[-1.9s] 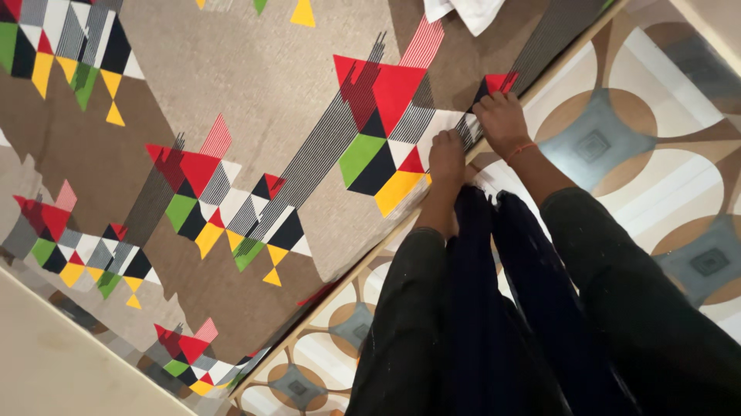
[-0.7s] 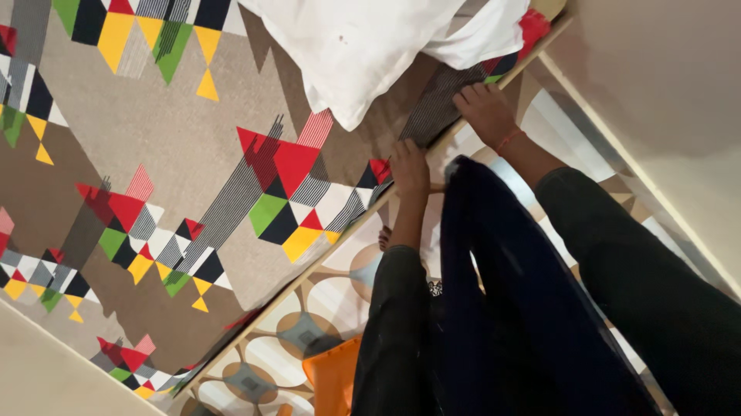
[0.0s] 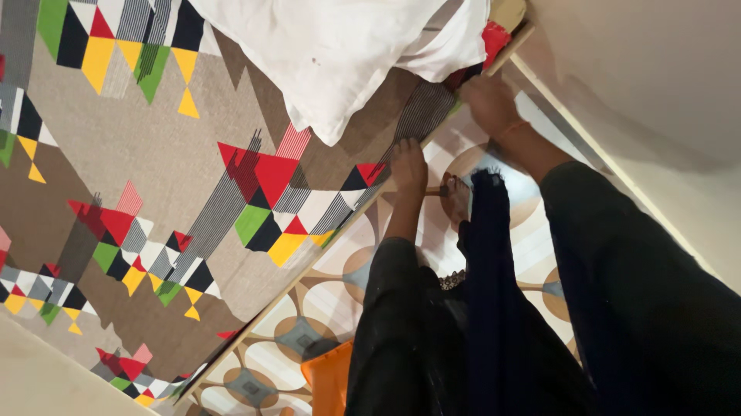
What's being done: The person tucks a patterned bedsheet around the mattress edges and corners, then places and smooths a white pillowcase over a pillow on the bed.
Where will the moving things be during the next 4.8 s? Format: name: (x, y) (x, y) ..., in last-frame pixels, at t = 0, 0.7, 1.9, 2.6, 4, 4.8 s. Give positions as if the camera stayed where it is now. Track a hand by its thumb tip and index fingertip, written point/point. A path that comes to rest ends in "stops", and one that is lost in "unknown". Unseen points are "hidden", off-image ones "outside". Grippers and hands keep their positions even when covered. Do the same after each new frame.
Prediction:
patterned bedsheet: (208, 179) (153, 189) (153, 189) (214, 71) (261, 100) (265, 45)
pillow with white pillowcase: (342, 46) (333, 20) (120, 103) stops
left hand: (414, 152)/(414, 149) (359, 76)/(337, 32) (336, 110)/(341, 119) (472, 49)/(453, 35) (453, 14)/(445, 3) (488, 1)/outside
right hand: (469, 98)/(465, 97) (427, 15)/outside (419, 48)/(421, 31) (495, 54)/(504, 52) (525, 53)/(536, 48) (517, 58)/(528, 41)

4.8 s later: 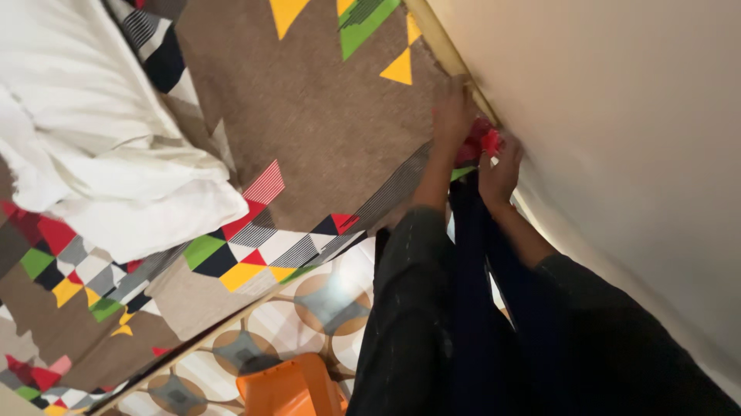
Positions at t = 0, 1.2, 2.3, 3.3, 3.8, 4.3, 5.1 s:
patterned bedsheet: (266, 173) (226, 261) (290, 206) (285, 174) (280, 175) (284, 177) (265, 160)
left hand: (468, 97)/(465, 81) (293, 255)/(299, 257) (334, 191)/(328, 193) (315, 124)/(305, 114) (363, 53)/(329, 51) (414, 63)/(405, 39) (456, 77)/(457, 44)
right hand: (485, 153)/(496, 140) (306, 236)/(300, 236) (395, 115)/(389, 100) (426, 50)/(424, 32) (431, 40)/(444, 28) (446, 33)/(452, 32) (469, 133)/(488, 109)

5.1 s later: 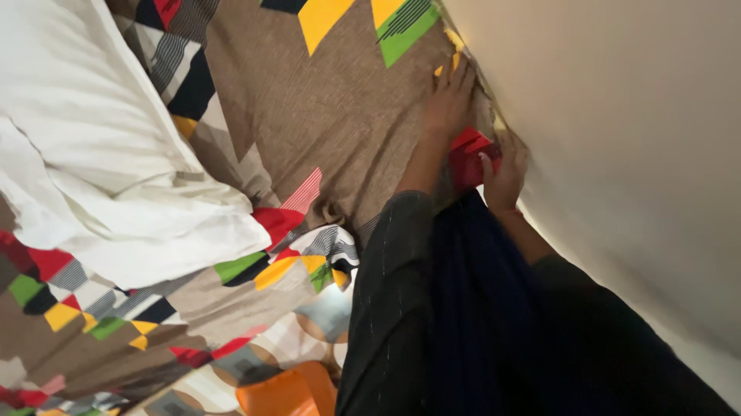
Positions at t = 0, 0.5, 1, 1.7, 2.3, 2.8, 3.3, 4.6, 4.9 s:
patterned bedsheet: (278, 179) (288, 177) (275, 192) (279, 203) (283, 206) (281, 213) (280, 227) (127, 332) (127, 332)
pillow with white pillowcase: (98, 156) (98, 156) (98, 156) (98, 156) (98, 156) (98, 156) (98, 156) (98, 156) (160, 223)
left hand: (470, 96)/(471, 63) (483, 128)/(483, 97) (484, 138)/(498, 110) (480, 139)/(491, 108) (505, 153)/(505, 130) (496, 152)/(492, 119) (420, 190)/(391, 172) (123, 199)/(100, 199) (162, 233)/(149, 228)
right hand: (483, 153)/(504, 130) (514, 145)/(512, 157) (506, 174)/(505, 166) (512, 146)/(506, 138) (513, 141)/(492, 127) (492, 148)/(499, 131) (459, 137)/(492, 101) (208, 228)/(192, 200) (233, 211)/(217, 207)

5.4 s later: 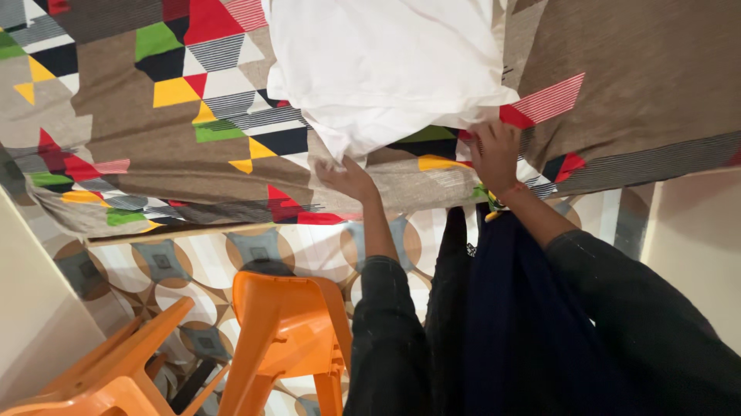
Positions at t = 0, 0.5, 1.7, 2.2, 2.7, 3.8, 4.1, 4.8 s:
pillow with white pillowcase: (388, 64) (384, 62) (391, 76) (389, 73) (383, 77) (384, 52) (396, 20) (474, 16)
left hand: (343, 158)/(318, 161) (347, 149)/(328, 129) (411, 148)/(412, 136) (444, 120)/(428, 104) (429, 111)/(428, 98) (382, 86)/(392, 45) (401, 48)/(389, 9) (401, 81)/(420, 55)
right hand: (472, 141)/(470, 136) (445, 96)/(420, 105) (502, 129)/(504, 132) (475, 86)/(471, 84) (447, 85)/(432, 85) (470, 98)/(464, 86) (453, 87)/(449, 70) (644, 1)/outside

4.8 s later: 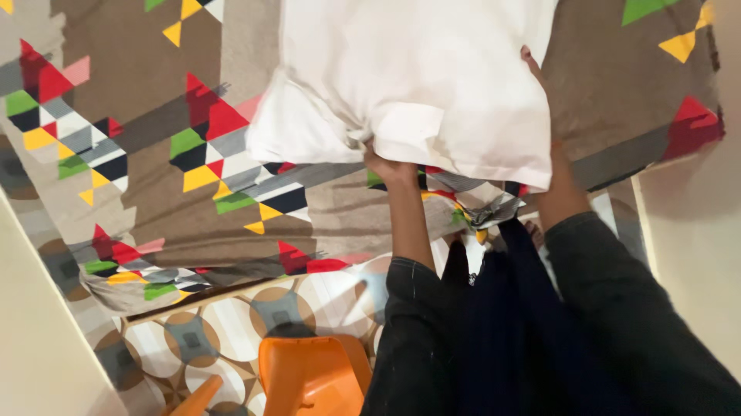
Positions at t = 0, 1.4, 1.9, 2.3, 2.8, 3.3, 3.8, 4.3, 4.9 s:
pillow with white pillowcase: (411, 81) (428, 123) (409, 118) (417, 120) (458, 132) (453, 133) (461, 137) (459, 139) (466, 141)
left hand: (371, 138)/(382, 116) (388, 173)/(365, 160) (424, 159)/(422, 148) (428, 149)/(422, 138) (498, 178)/(501, 166) (467, 194)/(472, 185) (365, 184)/(357, 178) (353, 175)/(351, 175) (357, 193)/(352, 190)
right hand: (523, 49)/(485, 53) (481, 121)/(469, 110) (463, 135)/(451, 123) (496, 143)/(504, 124) (527, 167)/(529, 154) (526, 181)/(528, 176) (411, 195)/(412, 168) (426, 215)/(422, 208) (387, 178)/(379, 162)

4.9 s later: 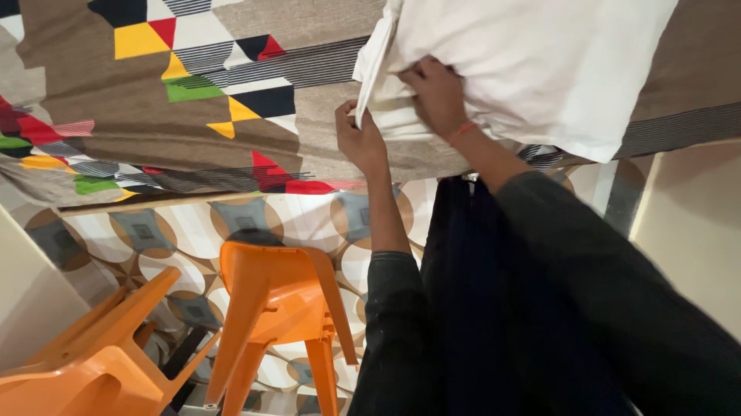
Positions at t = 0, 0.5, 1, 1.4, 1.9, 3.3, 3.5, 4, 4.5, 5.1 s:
pillow with white pillowcase: (521, 69) (507, 70) (500, 71) (515, 74) (505, 64) (553, 5) (457, 11) (464, 21) (469, 14) (466, 5)
left hand: (364, 111)/(357, 105) (366, 105)/(373, 106) (383, 113)/(393, 106) (434, 134)/(448, 144) (389, 132)/(382, 123) (384, 21)/outside (364, 60)/(341, 47) (368, 79)/(316, 70) outside (465, 47)/(466, 27)
right hand: (404, 98)/(399, 74) (575, 13)/(572, 32) (558, 7)/(549, 9) (473, 50)/(463, 41) (600, 34)/(612, 28) (708, 71)/(679, 31) (607, 80)/(577, 63) (524, 42)/outside outside (476, 116)/(486, 93)

